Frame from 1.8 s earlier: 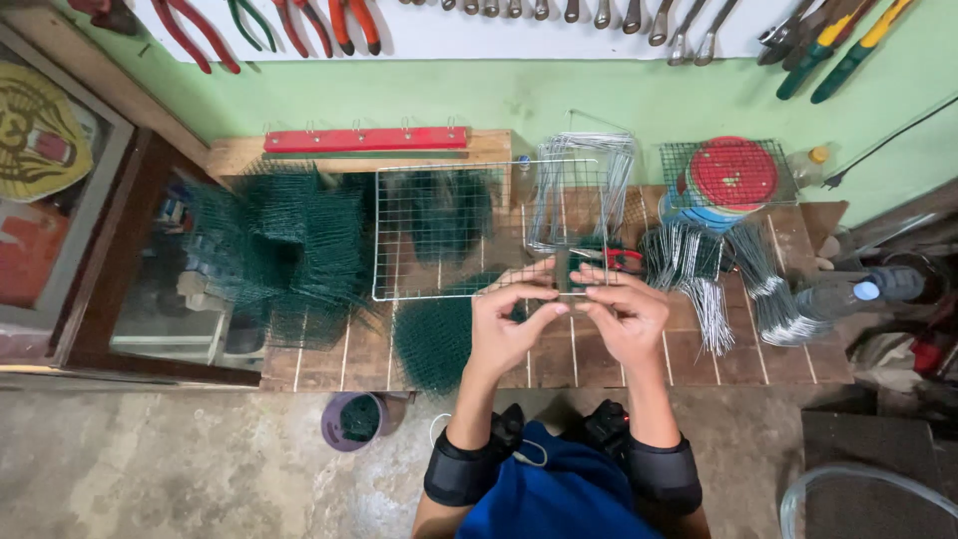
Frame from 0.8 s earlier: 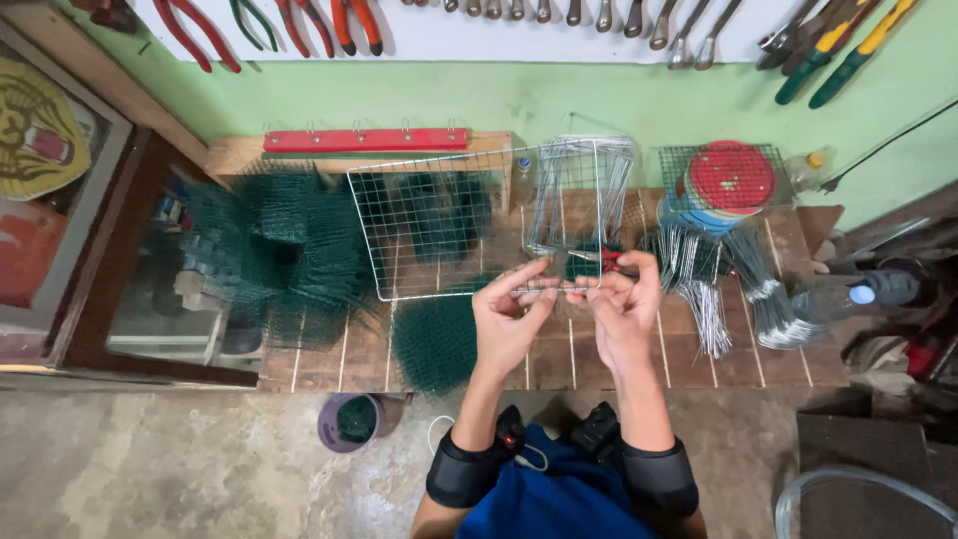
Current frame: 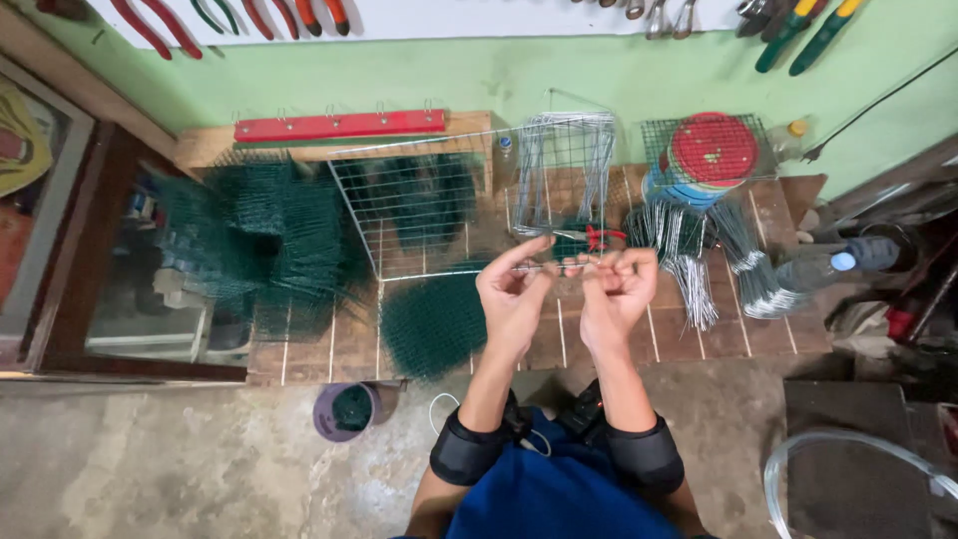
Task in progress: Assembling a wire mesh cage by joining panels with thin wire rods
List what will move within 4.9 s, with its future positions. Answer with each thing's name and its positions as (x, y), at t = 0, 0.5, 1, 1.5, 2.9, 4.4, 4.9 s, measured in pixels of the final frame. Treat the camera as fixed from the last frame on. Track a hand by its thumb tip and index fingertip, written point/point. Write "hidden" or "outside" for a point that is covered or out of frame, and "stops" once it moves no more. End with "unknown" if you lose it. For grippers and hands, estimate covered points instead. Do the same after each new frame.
wire-framed green mesh panel: (472, 202) (470, 206) (526, 142) (589, 151) (610, 135) (593, 125) (627, 110)
left hand: (552, 267)/(546, 238) (548, 274)/(545, 246) (534, 272)/(553, 253) (552, 289)/(552, 258) (537, 274)/(540, 256) (569, 270)/(576, 234) (612, 255)/(612, 228)
right hand: (585, 263)/(616, 263) (584, 261)/(608, 256) (602, 252)/(616, 209) (611, 252)/(639, 206) (569, 280)/(634, 220) (623, 240)/(631, 224) (658, 234)/(668, 215)

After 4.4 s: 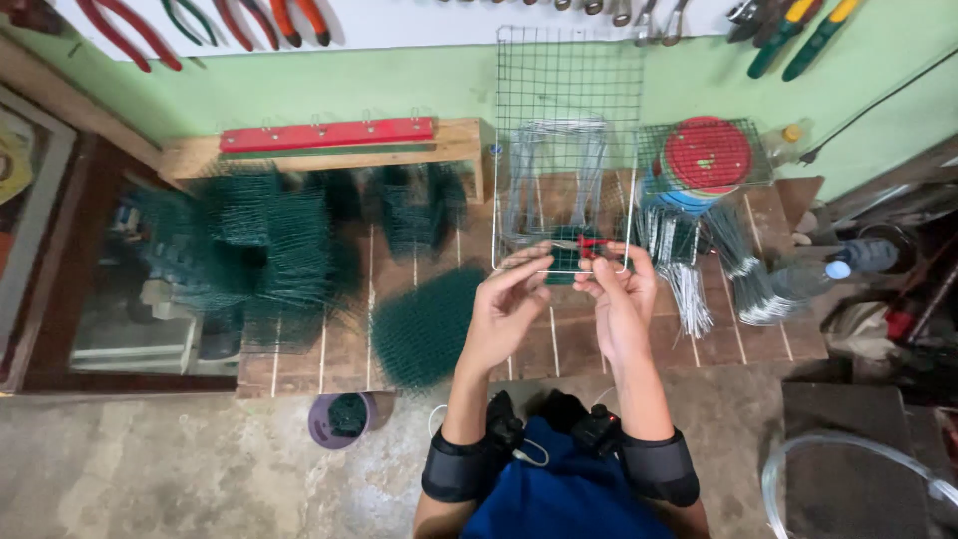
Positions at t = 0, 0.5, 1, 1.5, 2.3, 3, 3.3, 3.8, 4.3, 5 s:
wire-framed green mesh panel: (567, 150) (602, 133) (638, 114) (647, 108) (703, 130) (714, 119) (706, 134) (676, 108) (665, 109) (669, 100)
left hand: (545, 295)/(550, 260) (590, 279)/(589, 252) (629, 266)/(624, 229) (646, 264)/(639, 238) (665, 272)/(658, 239) (678, 268)/(672, 245) (675, 265)/(669, 236) (654, 253)/(653, 234) (646, 244)/(643, 225) (645, 249)/(642, 227)
right hand: (602, 263)/(610, 246) (637, 256)/(647, 236) (673, 243)/(682, 221) (686, 241)/(698, 216) (681, 276)/(696, 247) (699, 266)/(716, 261) (699, 261)/(719, 250) (682, 251)/(698, 244) (669, 242)/(689, 242) (669, 245)/(689, 241)

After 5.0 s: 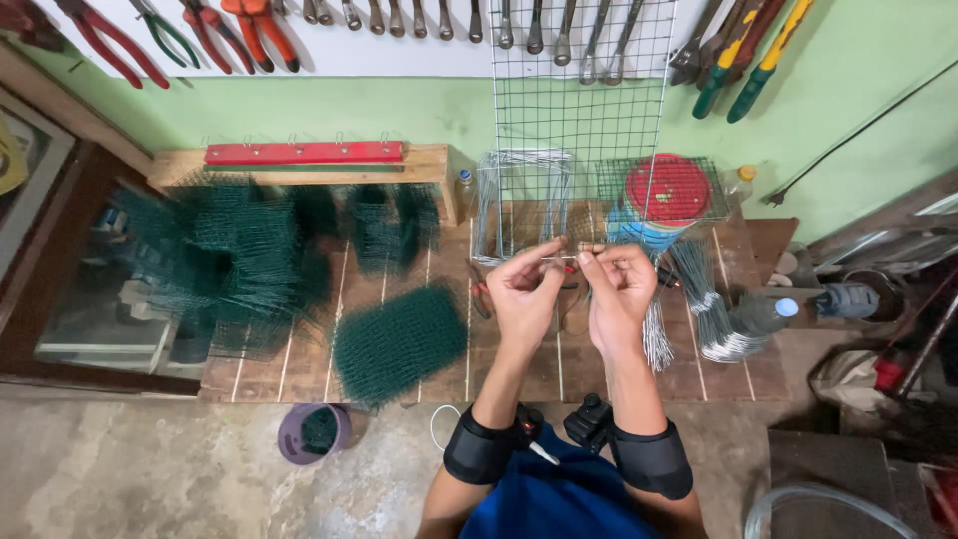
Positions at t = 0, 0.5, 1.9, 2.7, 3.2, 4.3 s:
wire-framed green mesh panel: (576, 120) (538, 122) (561, 139) (524, 153) (526, 146) (555, 106)
left hand: (559, 263)/(557, 241) (523, 252)/(517, 234) (579, 272)/(578, 249) (566, 261)/(559, 239) (564, 264)/(557, 232) (506, 245)/(461, 195)
right hand: (585, 260)/(601, 257) (567, 269)/(578, 238) (599, 268)/(610, 261) (597, 264)/(616, 236) (590, 266)/(611, 236) (548, 254)/(565, 248)

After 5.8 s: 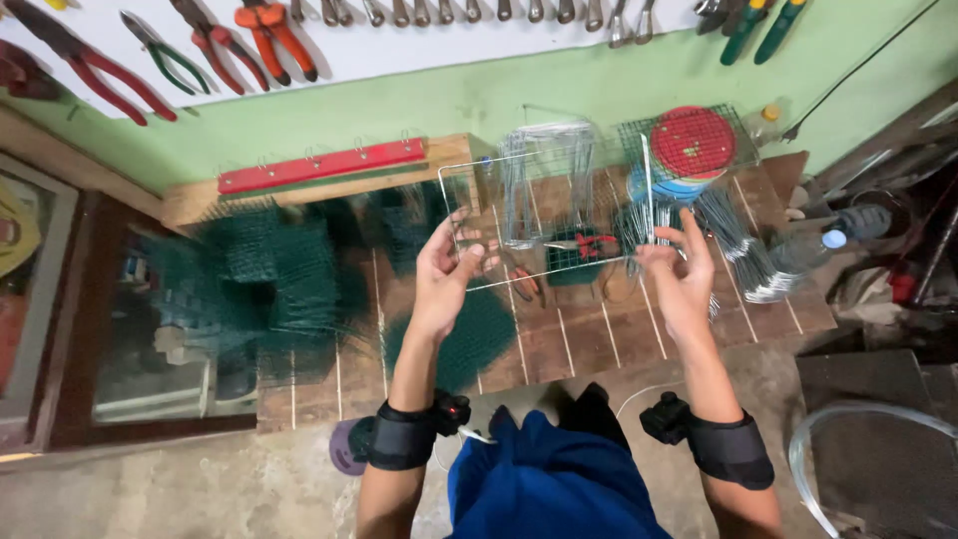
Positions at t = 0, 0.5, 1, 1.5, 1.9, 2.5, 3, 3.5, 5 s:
wire-framed green mesh panel: (548, 210) (656, 224) (693, 188) (686, 155) (674, 146) (672, 145) (680, 144) (674, 136) (674, 136)
left hand: (480, 248)/(468, 208) (581, 233)/(582, 212) (641, 189)/(633, 184) (684, 186)/(658, 143) (668, 177)/(652, 143) (662, 175)/(647, 147) (678, 172)/(658, 138) (665, 193)/(642, 158) (499, 160)/(499, 148)
right hand: (650, 252)/(682, 212) (772, 204)/(755, 218) (799, 195)/(800, 157) (752, 163)/(762, 148) (739, 159)/(747, 141) (730, 165)/(742, 145) (736, 166)/(755, 133) (765, 172)/(774, 150) (557, 190)/(555, 156)

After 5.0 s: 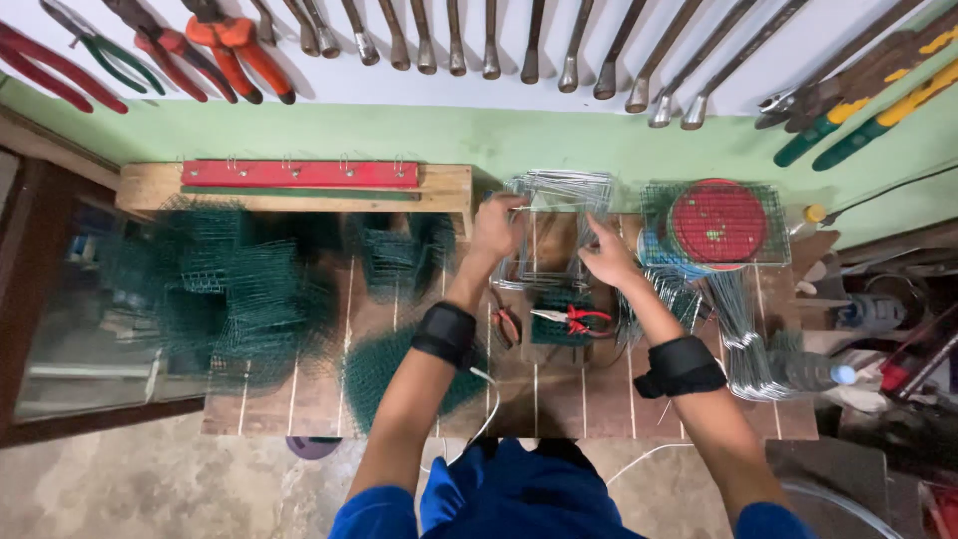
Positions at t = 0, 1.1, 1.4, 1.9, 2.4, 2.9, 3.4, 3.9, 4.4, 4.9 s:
rectangular silver wire frame: (548, 240) (541, 221) (486, 280) (447, 328) (389, 387) (405, 337) (417, 353) (417, 352) (406, 338) (408, 356)
left hand: (522, 214)/(525, 199) (458, 196)/(464, 194) (418, 259)/(423, 266) (375, 310)/(353, 278) (349, 359)/(271, 327) (358, 375)/(331, 360) (387, 414)/(377, 401) (388, 405)/(368, 394) (362, 385)/(344, 364) (350, 377)/(356, 374)
right hand: (580, 251)/(588, 210) (596, 232)/(604, 198) (545, 279)/(555, 207) (511, 403)/(475, 362) (513, 455)/(463, 390) (465, 364)/(456, 351) (458, 368)/(466, 320) (463, 359)/(471, 320) (462, 347)/(465, 331) (470, 371)/(472, 342)

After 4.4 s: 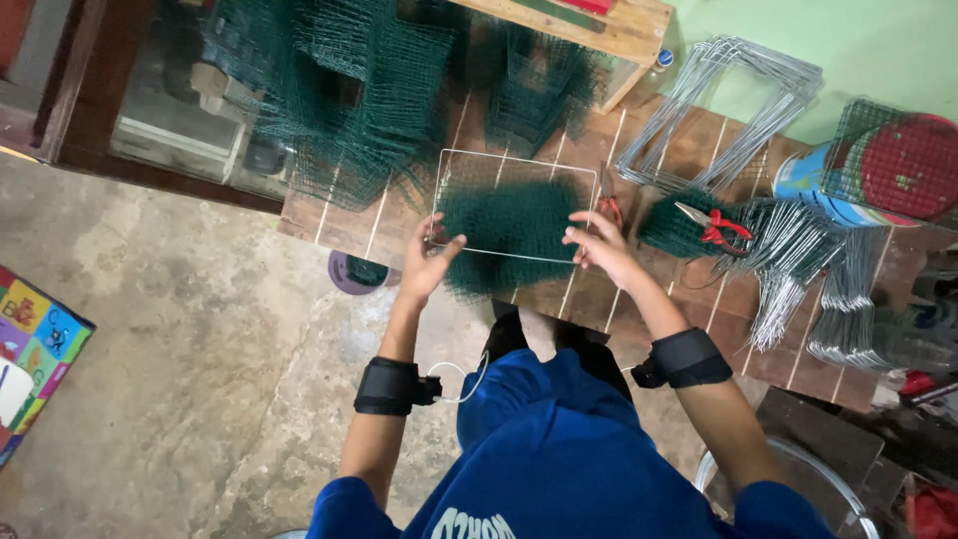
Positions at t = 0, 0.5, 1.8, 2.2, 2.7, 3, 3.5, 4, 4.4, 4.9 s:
rectangular silver wire frame: (513, 207) (516, 225) (559, 185) (565, 166) (587, 182) (615, 188) (672, 177) (667, 151) (740, 151) (785, 191)
green wire mesh sheet: (510, 217) (513, 225) (551, 200) (553, 178) (570, 179) (591, 171) (610, 113) (647, 135) (708, 152) (781, 191)
left hand: (461, 240)/(443, 214) (463, 226)/(466, 226) (471, 216)/(462, 219) (440, 196)/(450, 185) (415, 191)/(453, 191) (473, 211)/(483, 182) (485, 197)/(483, 150) (545, 238)/(547, 173) (569, 262)/(560, 197) (599, 238)/(589, 167)
right hand: (570, 233)/(570, 219) (570, 259)/(571, 233) (643, 221)/(641, 225) (630, 208)/(627, 210) (654, 250)/(654, 220) (634, 291)/(758, 202) (702, 269)/(728, 237) (703, 253)/(746, 210) (737, 266)/(789, 262) (768, 299)/(820, 291)

